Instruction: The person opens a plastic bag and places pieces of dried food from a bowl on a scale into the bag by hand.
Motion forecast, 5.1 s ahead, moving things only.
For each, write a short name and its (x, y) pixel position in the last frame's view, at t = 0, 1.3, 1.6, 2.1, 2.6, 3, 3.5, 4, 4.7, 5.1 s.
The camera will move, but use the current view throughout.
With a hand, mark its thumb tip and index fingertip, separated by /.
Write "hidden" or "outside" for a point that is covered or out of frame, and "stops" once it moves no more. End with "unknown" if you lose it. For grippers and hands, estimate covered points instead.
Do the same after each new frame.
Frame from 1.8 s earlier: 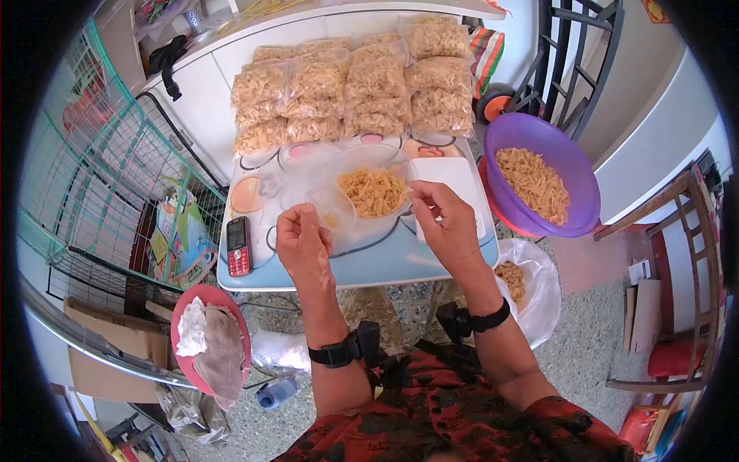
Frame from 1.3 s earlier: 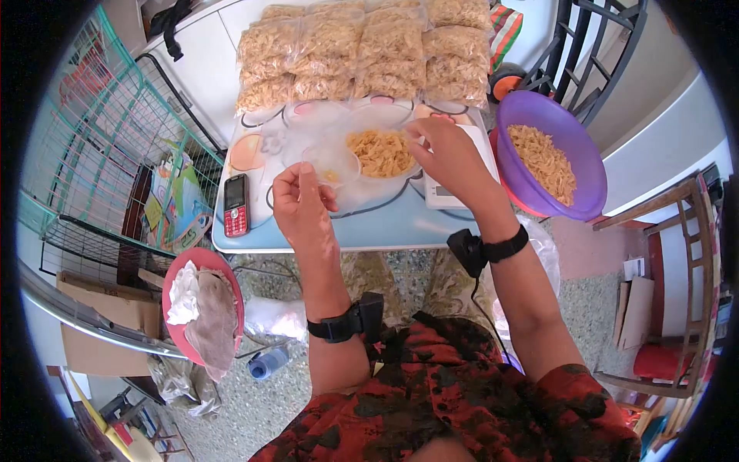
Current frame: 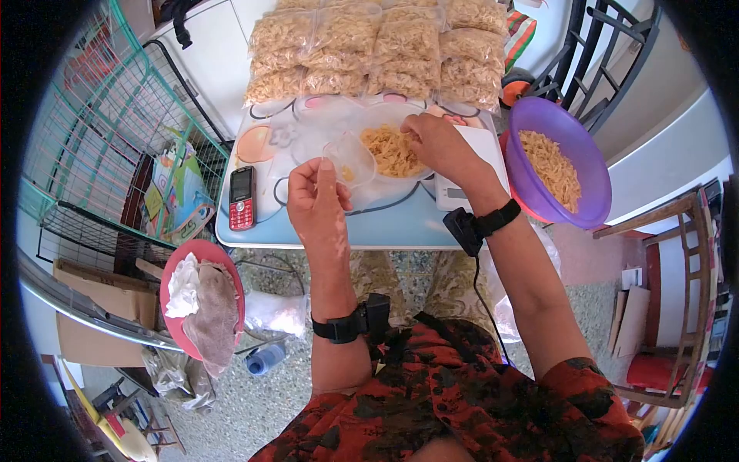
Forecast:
clear plastic bag: (348, 163) hidden (355, 163) (356, 163) (347, 166) (333, 165) (324, 164) (319, 162) (333, 161) (332, 161)
small pinch of dried yellow strips: hidden (425, 124) (422, 124) (427, 128) (361, 151) (341, 167) (331, 171) (324, 166) (335, 166) (334, 168)
right hand: (415, 139)/(409, 131) (416, 126)/(414, 119) (433, 110)/(420, 113) (438, 107)/(420, 113) (362, 121)/(350, 131) (334, 129)/(325, 142) (359, 166)/(341, 160) (366, 178)/(351, 165) (395, 146)/(393, 130) (374, 147)/(377, 134)

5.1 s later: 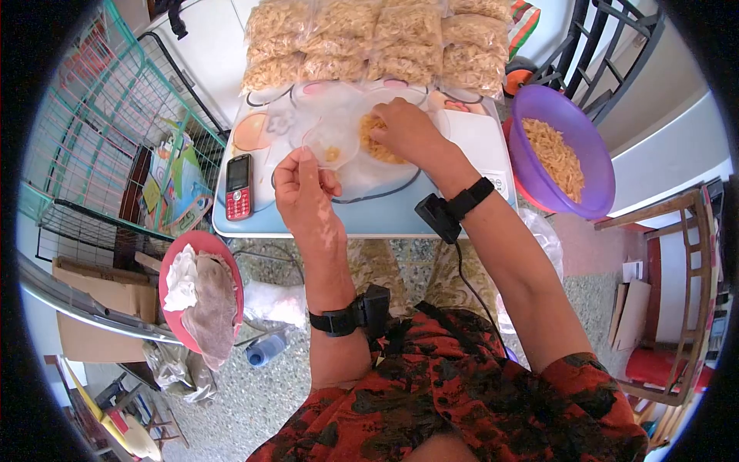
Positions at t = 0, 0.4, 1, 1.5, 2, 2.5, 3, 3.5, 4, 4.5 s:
handful of dried yellow strips: hidden hidden hidden hidden hidden (392, 127) (410, 109) stops
right hand: (375, 132)/(378, 119) (382, 128)/(383, 120) (412, 112)/(417, 109) (423, 132)/(418, 110) (407, 148)/(394, 114) (399, 138)/(397, 129) (414, 106)/(414, 109) (422, 104)/(416, 98) stops

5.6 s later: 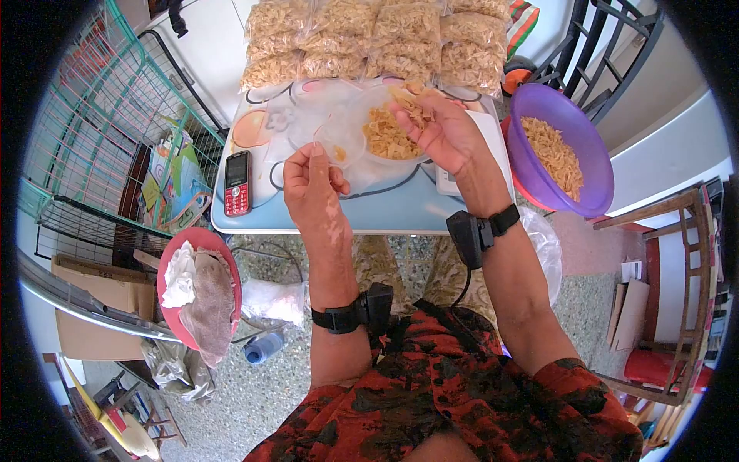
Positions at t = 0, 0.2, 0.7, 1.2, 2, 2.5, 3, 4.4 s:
clear plastic bag: (339, 142) (340, 142) (340, 142) (341, 142) (336, 146) (328, 152) (314, 153) (297, 154)
handful of dried yellow strips: (412, 109) (416, 107) (415, 110) (419, 111) (350, 135) (334, 149) (314, 152) (297, 158)
left hand: (316, 146)/(319, 148) (317, 146)/(319, 147) (318, 146)/(320, 147) (320, 144)/(323, 146) (315, 148)/(317, 148) (313, 150)/(316, 148) (295, 155)/(298, 155) (270, 141)/(276, 146)
right hand: (422, 92)/(407, 88) (432, 83)/(411, 86) (424, 90)/(416, 95) (433, 88)/(417, 93) (361, 114)/(352, 114) (336, 155)/(325, 153) (331, 144)/(334, 141) (427, 140)/(416, 133)

